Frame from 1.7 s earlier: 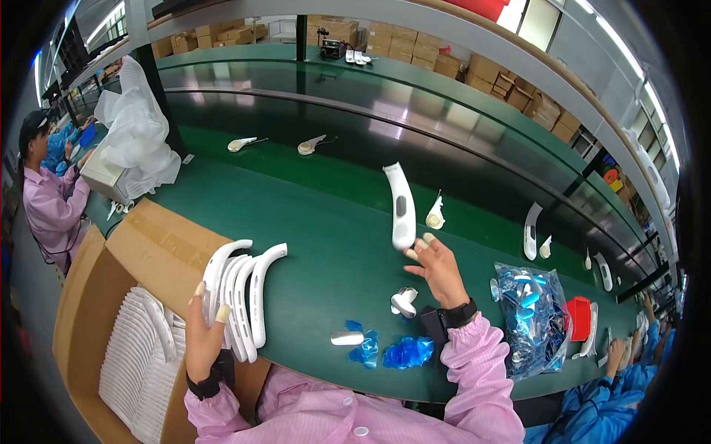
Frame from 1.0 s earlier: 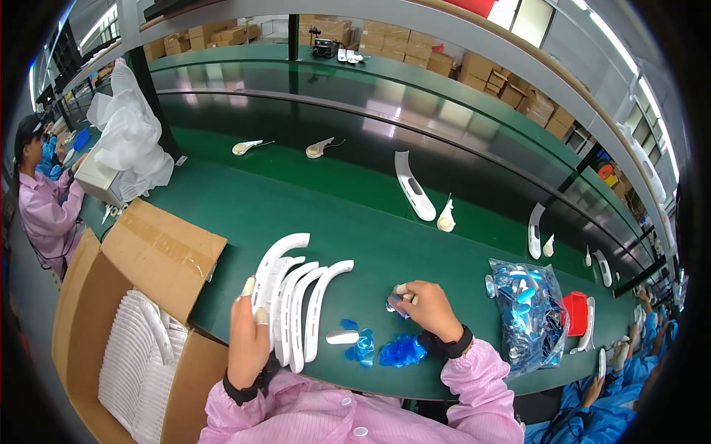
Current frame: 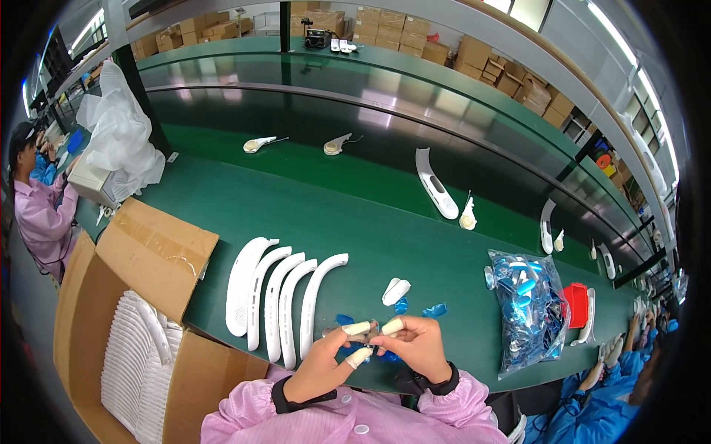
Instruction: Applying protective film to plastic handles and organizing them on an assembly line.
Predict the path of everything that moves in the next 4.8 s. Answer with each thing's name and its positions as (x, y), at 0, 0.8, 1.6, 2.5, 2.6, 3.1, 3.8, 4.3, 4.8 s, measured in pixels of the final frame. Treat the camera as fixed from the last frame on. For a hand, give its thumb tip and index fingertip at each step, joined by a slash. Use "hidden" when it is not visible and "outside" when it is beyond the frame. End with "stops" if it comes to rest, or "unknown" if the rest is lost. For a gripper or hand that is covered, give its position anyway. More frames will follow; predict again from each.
white curved plastic handle: (311, 297) (311, 297) (311, 297) (291, 272) (293, 276) (328, 302) (325, 299) (317, 293) (335, 303)
shiny oval insert: (372, 332) (357, 336) (320, 314) (335, 314) (335, 310) (328, 317) (329, 321) (325, 316) hidden
left hand: (364, 354)/(365, 324) (354, 352)/(357, 334) (315, 322)/(306, 306) (280, 304)/(281, 273) (282, 313)/(290, 281) (312, 341)/(315, 302) (316, 341)/(313, 293) (321, 333)/(313, 293) (332, 344)/(325, 308)
right hand: (376, 339)/(378, 336) (355, 346)/(360, 342) (388, 350)/(388, 339) (351, 323)/(350, 317) (349, 321)/(350, 312) (341, 317)/(340, 303) (339, 317)/(337, 303) (337, 320)/(350, 293) (331, 333)/(349, 297)

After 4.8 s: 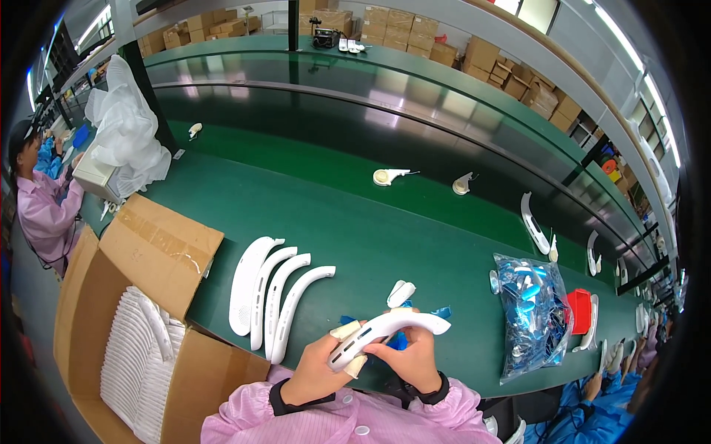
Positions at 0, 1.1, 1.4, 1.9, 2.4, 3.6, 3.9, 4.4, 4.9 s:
white curved plastic handle: (383, 326) (495, 201) stops
white curved plastic handle: (290, 306) (299, 293) (299, 290) (290, 303) stops
shiny oval insert: hidden (401, 294) (398, 293) (372, 334) (368, 336) (366, 335) (364, 334) (362, 332) (364, 340)
left hand: (366, 360)/(358, 324) (299, 330)/(297, 303) (302, 328)/(297, 304) (369, 359)/(372, 328) (363, 356)/(367, 336) (362, 360)/(363, 337) (355, 353)/(358, 331) (355, 352)/(356, 329) (360, 355)/(365, 337)
right hand: (365, 349)/(382, 312) (412, 279)/(407, 264) (411, 301)/(410, 295) (369, 346)/(372, 342) (366, 344)/(368, 340) (364, 353)/(367, 348) (365, 348)/(367, 344) (363, 347)/(366, 343) (366, 349)/(377, 346)

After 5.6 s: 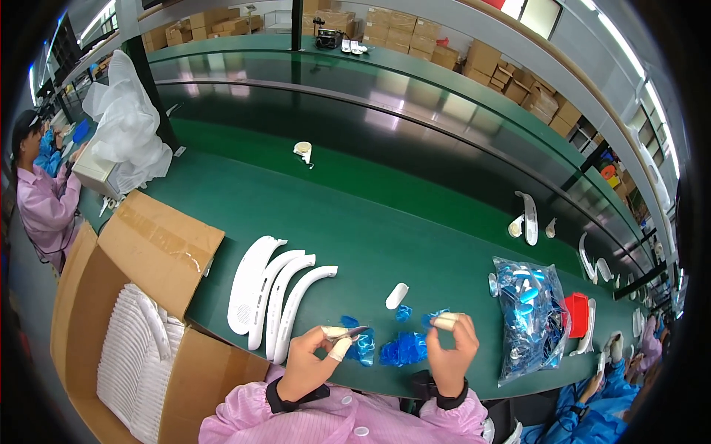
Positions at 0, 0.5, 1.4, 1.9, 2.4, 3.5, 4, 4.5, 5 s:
white curved plastic handle: (292, 305) (292, 305) (323, 302) (359, 320) (361, 321) (511, 213) stops
white curved plastic handle: (276, 299) (276, 299) (276, 299) (276, 299) (276, 299) (310, 295) stops
white curved plastic handle: (262, 293) (262, 293) (262, 293) (262, 293) (262, 293) (299, 289) (296, 295) stops
white curved plastic handle: (247, 282) (247, 282) (247, 282) (247, 282) (247, 282) (293, 277) (289, 282) stops
shiny oval insert: (352, 332) (369, 347) (376, 334) (360, 337) (360, 337) hidden hidden hidden hidden
shiny oval insert: (397, 295) (397, 295) (397, 295) hidden hidden (399, 309) (387, 305) (370, 339) (354, 336)
left hand: (348, 344)/(346, 332) (360, 355)/(358, 346) (311, 334)/(319, 307) (346, 343)/(341, 307) (354, 357)/(332, 298) (305, 325)/(276, 291) (356, 352)/(357, 324) (361, 363)/(370, 341) (350, 349)/(353, 335)
right hand: (432, 328)/(435, 325) (378, 351)/(378, 337) (390, 334)/(392, 320) (367, 340)/(373, 327) (362, 343)/(374, 302) (409, 306)/(411, 301) (397, 310)/(401, 306) (363, 352)/(374, 349) (422, 337)/(424, 332)

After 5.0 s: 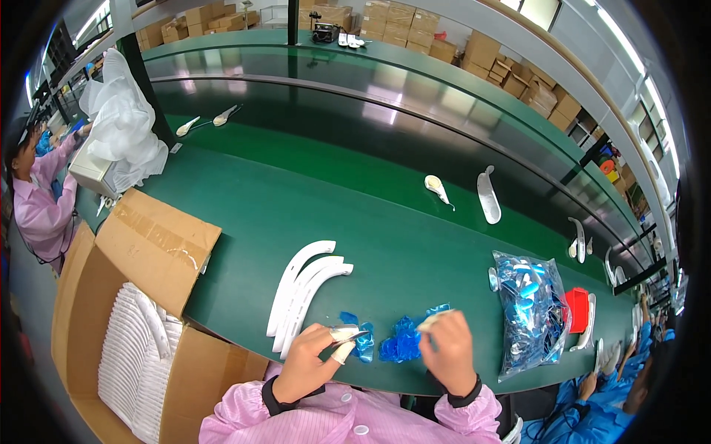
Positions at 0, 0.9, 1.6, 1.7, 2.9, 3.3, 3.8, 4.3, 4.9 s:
white curved plastic handle: (304, 301) (304, 301) (346, 305) (348, 308) (369, 336) (350, 317) (433, 204) (453, 194) (453, 194)
white curved plastic handle: (292, 295) (292, 295) (292, 295) (292, 295) (292, 295) (292, 295) (300, 288) (316, 291) (315, 296)
white curved plastic handle: (287, 281) (287, 281) (287, 281) (287, 281) (287, 281) (287, 281) (289, 278) (304, 279) (311, 288)
shiny oval insert: (353, 335) (378, 334) (370, 335) (368, 337) (366, 345) (348, 325) hidden hidden hidden
shiny oval insert: (342, 332) (342, 332) (342, 332) (342, 332) (342, 332) (342, 332) (342, 332) (335, 335) (365, 333)
left hand: (350, 348)/(353, 335) (306, 323)/(295, 308) (317, 340)/(322, 301) (320, 340)/(322, 300) (357, 363)/(349, 313) (339, 338)/(326, 295) (292, 330)/(273, 294) (314, 337)/(293, 297) (358, 356)/(359, 329)
right hand: (423, 335)/(425, 330) (393, 338)/(390, 331) (386, 334)/(389, 326) (385, 335)/(387, 327) (370, 332)/(374, 312) (366, 342)/(364, 311) (437, 243)/(441, 233) (347, 334)/(345, 329) (366, 343)/(374, 341)

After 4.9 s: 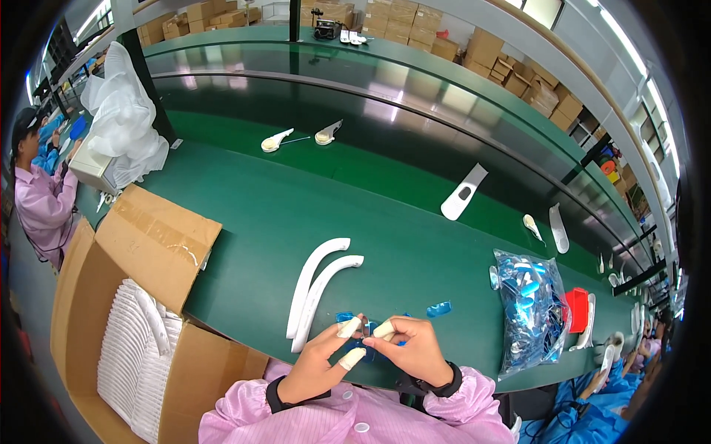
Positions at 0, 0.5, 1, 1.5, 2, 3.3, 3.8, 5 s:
white curved plastic handle: (315, 294) (315, 294) (315, 294) (315, 294) (332, 284) (378, 317) (408, 287) (528, 194)
shiny oval insert: (367, 330) (368, 339) (363, 338) (382, 333) (385, 330) (368, 335) (390, 290) hidden
left hand: (359, 353)/(360, 326) (360, 357)/(370, 338) (359, 348)/(357, 338) (333, 334)/(332, 324) (323, 329)/(329, 292) (360, 350)/(342, 302) (360, 335)/(348, 292) (301, 322)/(297, 299)
right hand: (367, 340)/(375, 338) (377, 347)/(383, 342) (412, 353)/(417, 337) (399, 332)/(394, 323) (402, 324)/(396, 312) (385, 328)/(403, 304) (378, 330)/(376, 301) (525, 327)/(545, 299)

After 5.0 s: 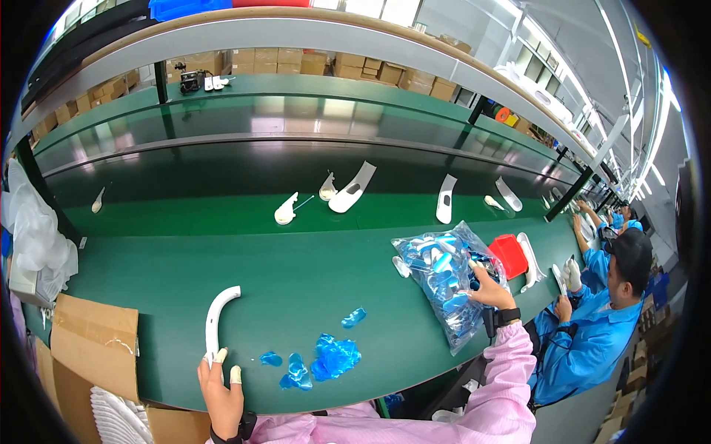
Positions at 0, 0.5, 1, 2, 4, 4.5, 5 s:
handful of blue-filmed oval inserts: hidden hidden hidden (466, 264) (330, 299) stops
right hand: (460, 295)/(470, 261) (446, 283)/(463, 252) (444, 285)/(456, 250) (465, 279)/(469, 259) (452, 287)/(447, 259) (443, 286)/(440, 249) (439, 284)/(438, 248)

